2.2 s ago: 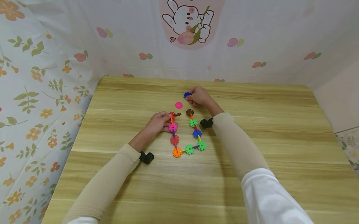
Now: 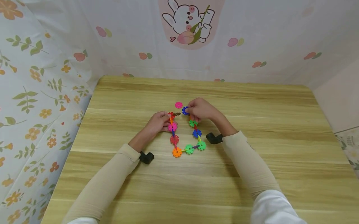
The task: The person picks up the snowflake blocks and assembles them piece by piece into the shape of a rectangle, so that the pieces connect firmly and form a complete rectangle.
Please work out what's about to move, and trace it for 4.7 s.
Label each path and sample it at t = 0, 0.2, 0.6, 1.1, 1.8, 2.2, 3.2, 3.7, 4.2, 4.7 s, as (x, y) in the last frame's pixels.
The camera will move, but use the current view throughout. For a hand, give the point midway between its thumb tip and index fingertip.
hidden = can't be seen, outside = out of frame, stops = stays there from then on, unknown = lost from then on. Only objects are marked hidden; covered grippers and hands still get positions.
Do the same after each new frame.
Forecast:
right hand: (190, 113) (189, 115) (187, 116) (186, 115) (184, 116) (184, 109) (182, 101) (181, 103) stops

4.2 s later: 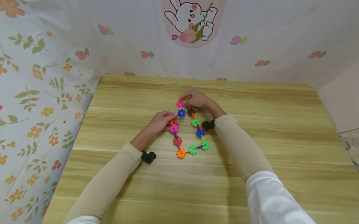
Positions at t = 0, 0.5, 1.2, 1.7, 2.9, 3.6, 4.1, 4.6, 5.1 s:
pink snowflake block: (180, 104) (182, 103) (185, 102) (189, 102) (188, 108) stops
right hand: (182, 103) (184, 103) (187, 105) (190, 105) (190, 111) stops

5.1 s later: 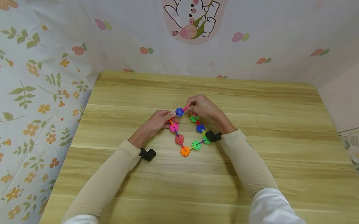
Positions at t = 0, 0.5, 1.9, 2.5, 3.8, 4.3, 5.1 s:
right hand: (188, 111) (188, 111) (191, 107) (195, 105) (195, 105) stops

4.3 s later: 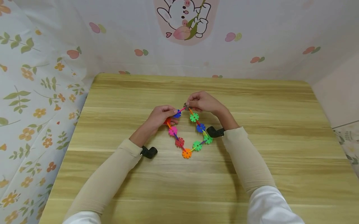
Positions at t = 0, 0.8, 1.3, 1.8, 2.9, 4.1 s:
pink snowflake block: (183, 110) (182, 111) (182, 111) (185, 110) (178, 105) (175, 112)
multicolored snowflake block frame: (187, 130) (187, 131) (188, 131) (190, 130) (189, 123) (193, 121)
left hand: (179, 112) (179, 112) (180, 112) (182, 111) (175, 109) (175, 118)
right hand: (189, 105) (188, 107) (188, 107) (192, 106) (207, 119) (209, 109)

